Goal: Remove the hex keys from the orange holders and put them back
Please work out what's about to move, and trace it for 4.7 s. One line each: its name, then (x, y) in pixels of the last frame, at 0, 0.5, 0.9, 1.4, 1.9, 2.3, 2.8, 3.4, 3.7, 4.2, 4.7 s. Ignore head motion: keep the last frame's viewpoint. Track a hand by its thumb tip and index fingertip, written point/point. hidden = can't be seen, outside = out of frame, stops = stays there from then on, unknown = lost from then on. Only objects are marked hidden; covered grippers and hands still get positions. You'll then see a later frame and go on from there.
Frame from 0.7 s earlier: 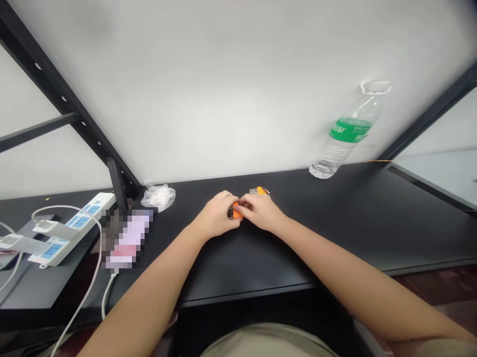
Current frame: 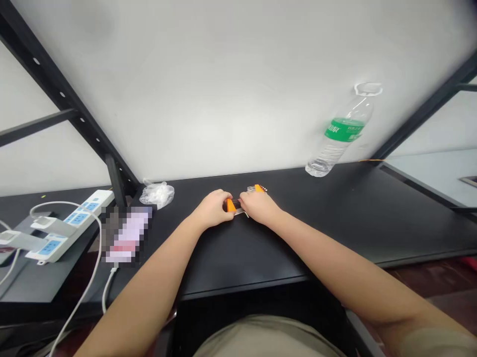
orange hex key holder: (230, 205) (225, 204) (221, 201) (222, 202) (225, 203) (227, 203) (230, 200) (221, 191) (219, 191) (220, 200) (220, 199)
left hand: (233, 213)/(233, 204) (228, 211)/(228, 203) (225, 207)/(224, 199) (226, 208)/(226, 199) (228, 211)/(229, 199) (229, 211)/(233, 198) (233, 209)/(233, 193) (225, 199)/(224, 185) (223, 199)/(220, 183) (222, 207)/(222, 192) (222, 206)/(226, 192)
right hand: (243, 202)/(246, 204) (247, 203)/(247, 204) (250, 203)/(251, 207) (254, 203)/(246, 204) (248, 212)/(247, 208) (247, 214)/(245, 209) (264, 190)/(263, 188) (245, 215)/(245, 216) (247, 214)/(245, 214) (246, 210)/(246, 214) (247, 214)/(248, 216)

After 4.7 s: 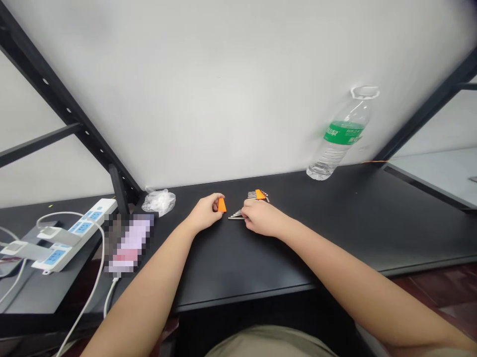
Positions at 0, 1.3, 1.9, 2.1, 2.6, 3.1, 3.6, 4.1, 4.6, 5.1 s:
orange hex key holder: (221, 205) (233, 204) (227, 204) (227, 204) (228, 203) (229, 204) (231, 206) (231, 206) (224, 205) (228, 206)
left hand: (224, 213)/(227, 199) (237, 208)/(236, 195) (230, 212)/(231, 195) (229, 212)/(231, 195) (230, 212)/(231, 196) (232, 213)/(233, 197) (235, 214)/(236, 202) (232, 214)/(235, 199) (225, 213)/(230, 197) (230, 214)/(234, 200)
right hand: (249, 220)/(249, 223) (238, 212)/(239, 206) (247, 215)/(247, 216) (250, 219)/(249, 220) (252, 203)/(248, 206) (251, 203)/(246, 207) (248, 211)/(242, 207) (248, 210)/(245, 212) (250, 216)/(250, 217) (248, 205)/(245, 209)

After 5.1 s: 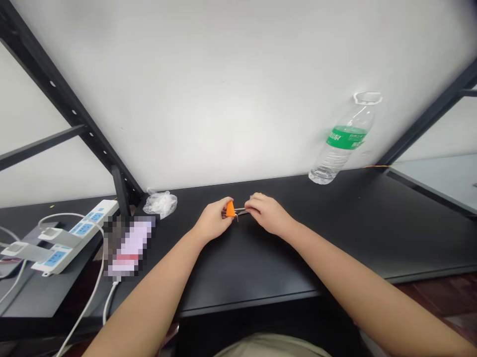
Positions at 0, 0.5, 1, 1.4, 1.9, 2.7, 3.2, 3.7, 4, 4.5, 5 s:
orange hex key holder: (230, 209) (236, 214) (230, 209) (231, 209) (231, 211) (234, 212) (232, 212) (235, 214) stops
left hand: (232, 217)/(236, 203) (238, 221)/(239, 216) (232, 218)/(235, 202) (232, 218)/(235, 203) (233, 220)/(237, 205) (236, 220)/(238, 206) (235, 220)/(236, 208) (238, 223)/(240, 210) (238, 223)/(239, 211) (238, 224)/(240, 214) (241, 224)/(245, 212)
right hand: (250, 209)/(247, 212) (246, 215)/(240, 216) (253, 215)/(251, 217) (257, 219)/(255, 220) (252, 207)/(248, 211) (252, 215)/(249, 216) (257, 219)/(257, 220) (252, 207)/(249, 211) (253, 206)/(250, 210) (251, 208)/(246, 213) (245, 211)/(244, 213)

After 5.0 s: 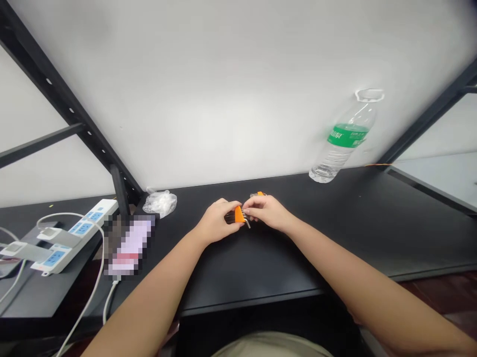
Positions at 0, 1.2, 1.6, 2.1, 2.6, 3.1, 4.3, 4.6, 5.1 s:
left hand: (241, 223)/(245, 211) (234, 217)/(235, 198) (234, 218)/(237, 200) (236, 221)/(239, 202) (237, 222)/(241, 205) (237, 222)/(242, 206) (238, 223)/(243, 206) (239, 224)/(244, 210) (239, 224)/(242, 206)
right hand: (246, 210)/(244, 212) (255, 212)/(254, 216) (258, 221)/(259, 222) (253, 210)/(251, 212) (252, 207)/(248, 213) (251, 208)/(248, 213) (252, 207)/(247, 211) (250, 208)/(242, 212) (250, 204)/(250, 205)

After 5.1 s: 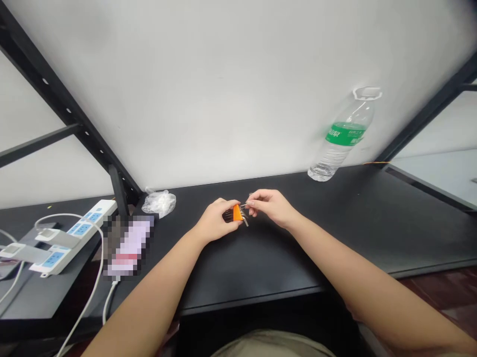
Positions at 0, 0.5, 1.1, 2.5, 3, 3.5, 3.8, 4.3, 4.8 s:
orange hex key holder: (237, 213) (242, 214) (236, 211) (238, 216) (224, 208) hidden hidden hidden (213, 206)
orange hex key holder: (261, 194) (261, 194) (261, 194) (261, 196) (253, 204) (237, 217) stops
few long silver hex keys: hidden hidden hidden (254, 198) (245, 206) (244, 210) (243, 214) stops
left hand: (239, 223)/(242, 205) (243, 224)/(249, 209) (237, 221)/(238, 203) (239, 224)/(244, 208) (224, 213)/(228, 200) (243, 227)/(238, 216) (241, 222)/(234, 219) (240, 224)/(235, 215) (239, 224)/(233, 220)
right hand: (249, 203)/(249, 204) (244, 206)/(248, 213) (260, 217)/(260, 218) (265, 199)/(263, 197) (260, 207)/(259, 207) (245, 219)/(244, 223) (246, 219)/(246, 222) (247, 223)/(248, 223) (251, 220)/(251, 219)

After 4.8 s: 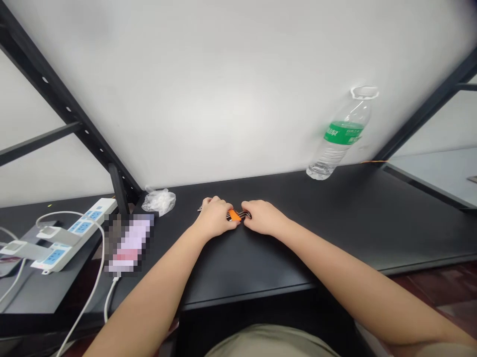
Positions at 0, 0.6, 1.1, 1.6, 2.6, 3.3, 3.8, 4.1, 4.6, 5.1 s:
orange hex key holder: (234, 215) (235, 216) (237, 218) (241, 220) (237, 214) (232, 210) (234, 211) (234, 211) (237, 206) (239, 206)
few long silver hex keys: (243, 214) (244, 213) (247, 213) (249, 213) (249, 210) (250, 206) (254, 212) (255, 211) (251, 219) (251, 219)
left hand: (238, 222)/(232, 218) (237, 225)/(229, 221) (239, 226)/(232, 221) (245, 225)/(237, 221) (240, 219)/(243, 212) (232, 210)/(236, 204) (234, 210)/(234, 201) (234, 210)/(234, 200) (237, 204)/(237, 197) (243, 212)/(245, 197)
right hand: (249, 218)/(249, 217) (251, 215)/(250, 214) (253, 215)/(252, 213) (255, 215)/(253, 213) (253, 215)/(248, 211) (255, 204)/(253, 205) (259, 204)/(256, 207) (262, 204)/(257, 204) (245, 205)/(247, 203) (245, 207)/(243, 205)

